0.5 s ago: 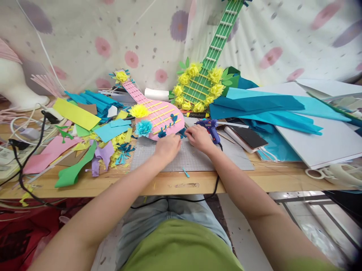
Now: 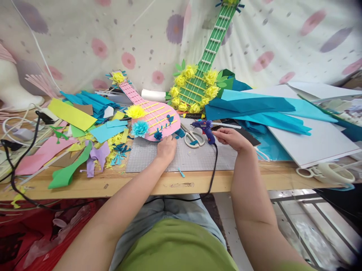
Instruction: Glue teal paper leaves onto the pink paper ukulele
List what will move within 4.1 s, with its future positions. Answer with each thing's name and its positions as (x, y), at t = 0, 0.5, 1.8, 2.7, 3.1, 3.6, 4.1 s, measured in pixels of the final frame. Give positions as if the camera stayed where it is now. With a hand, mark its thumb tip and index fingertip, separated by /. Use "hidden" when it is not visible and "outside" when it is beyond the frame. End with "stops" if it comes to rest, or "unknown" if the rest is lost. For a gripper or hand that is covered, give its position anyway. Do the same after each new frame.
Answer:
blue-purple hot glue gun: (205, 126) (205, 126) (210, 124) (190, 123) (191, 124) (196, 124) (200, 132)
left hand: (173, 143)/(175, 143) (174, 143)/(174, 140) (178, 144)/(179, 145) (181, 137)/(174, 137) (182, 137)/(178, 136) (177, 138)/(177, 139) (175, 135)/(173, 136)
right hand: (211, 132)/(217, 139) (199, 132)/(203, 131) (203, 129)/(206, 130) (179, 136)/(184, 127) (179, 137)/(184, 131) (187, 133)/(190, 132) (193, 139)/(200, 142)

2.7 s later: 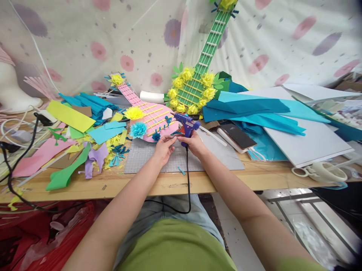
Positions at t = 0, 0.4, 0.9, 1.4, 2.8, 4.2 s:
blue-purple hot glue gun: (187, 124) (188, 125) (193, 125) (197, 133) (203, 125) (202, 126)
small teal paper leaf: (173, 138) (175, 137) (173, 139) (171, 138) (173, 130) (168, 133)
left hand: (178, 138)/(172, 138) (179, 138)/(176, 137) (175, 139)/(175, 139) (173, 136)/(171, 137) (174, 131)/(168, 122) (165, 132)/(170, 115)
right hand: (177, 137)/(181, 128) (177, 138)/(182, 132) (185, 134)/(187, 133) (191, 139)/(197, 143) (196, 128)/(201, 129) (169, 134)/(173, 128)

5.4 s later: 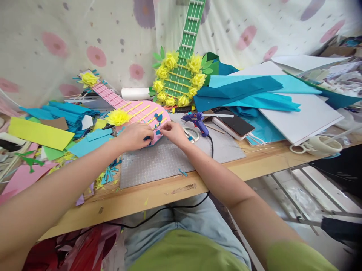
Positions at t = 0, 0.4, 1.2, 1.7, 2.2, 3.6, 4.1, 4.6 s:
small teal paper leaf: (158, 132) (156, 139) (152, 141) (151, 140) (153, 140) (153, 134) stops
left hand: (150, 140)/(151, 142) (147, 141)/(149, 144) (147, 139)/(148, 142) (147, 140)/(149, 142) (152, 144)/(148, 128) (127, 119)/(129, 124) (173, 145)/(176, 142) (168, 146)/(172, 137)
right hand: (160, 132)/(161, 131) (158, 138)/(159, 137) (154, 139)/(155, 140) (154, 141)/(153, 140) (159, 143)/(155, 137) (176, 123)/(176, 125) (200, 136)/(207, 140) (195, 128)/(199, 126)

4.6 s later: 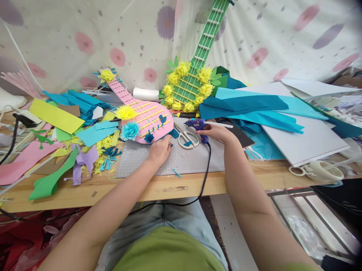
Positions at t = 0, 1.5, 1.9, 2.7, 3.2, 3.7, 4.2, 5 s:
small teal paper leaf: hidden hidden hidden (170, 133) (169, 127) (173, 122) (167, 124) hidden
left hand: (168, 146)/(173, 139) (176, 142)/(171, 137) (175, 142)/(169, 137) (168, 137)/(165, 135) (170, 139)/(166, 137) stops
right hand: (196, 133)/(200, 132) (175, 141)/(178, 135) (175, 141)/(178, 135) (171, 137)/(175, 131) (172, 126)/(173, 123) (177, 122)/(174, 119) (173, 125)/(168, 123) (175, 129)/(172, 126)

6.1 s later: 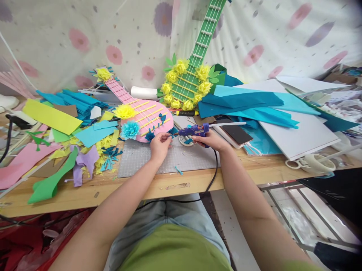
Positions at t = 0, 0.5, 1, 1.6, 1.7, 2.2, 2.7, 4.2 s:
blue-purple hot glue gun: (197, 132) (196, 133) (196, 132) (204, 123) (206, 123) (202, 123) stops
small teal paper leaf: (172, 137) (172, 137) (172, 137) (175, 137) (171, 133) (136, 128) (143, 143) (152, 130)
left hand: (172, 137)/(171, 136) (172, 136)/(170, 136) (172, 137)/(170, 136) (176, 136)/(173, 136) (171, 133)/(169, 132) (135, 129)/(127, 123) (143, 145)/(135, 145) (139, 120)/(137, 117)
right hand: (192, 138)/(195, 141) (190, 140)/(196, 141) (190, 138)/(196, 141) (196, 128)/(200, 134) (198, 125)/(200, 131) (196, 127)/(204, 125) (197, 129)/(209, 130) (153, 121)/(158, 123)

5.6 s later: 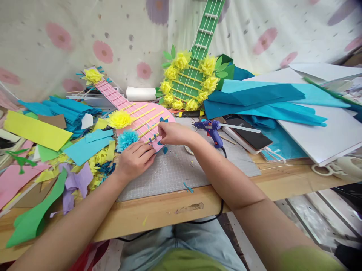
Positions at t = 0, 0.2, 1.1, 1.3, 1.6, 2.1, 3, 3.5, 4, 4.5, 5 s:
small teal paper leaf: (165, 150) (165, 150) (165, 150) (165, 150) (165, 150) (165, 150) (165, 150) (165, 150) (167, 149) (181, 133) (182, 139)
left hand: (152, 156)/(156, 154) (152, 155)/(156, 153) (151, 153)/(153, 152) (151, 153)/(153, 151) (151, 153)/(153, 151) (150, 153)/(154, 151) (151, 152)/(153, 151) (141, 146)/(144, 138) (142, 141)/(145, 135) (182, 137)/(181, 134) (184, 139)/(181, 139)
right hand: (164, 141)/(160, 136) (162, 143)/(158, 136) (155, 144)/(155, 137) (155, 144)/(155, 138) (159, 144)/(156, 139) (157, 145)/(155, 139) (158, 145)/(152, 139) (171, 147)/(172, 148) (166, 149)/(169, 150) (177, 134)/(184, 136) (211, 137)/(220, 138)

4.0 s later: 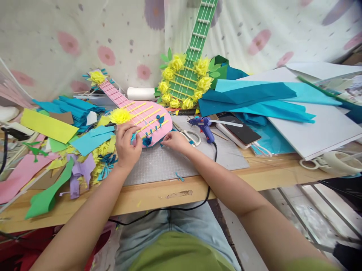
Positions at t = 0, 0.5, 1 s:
small teal paper leaf: (162, 144) (174, 129) (176, 134)
left hand: (138, 134)/(141, 129) (175, 132)/(174, 129) (177, 134)/(175, 134)
right hand: (162, 143)/(164, 144) (170, 129)/(177, 132) (203, 132)/(212, 134)

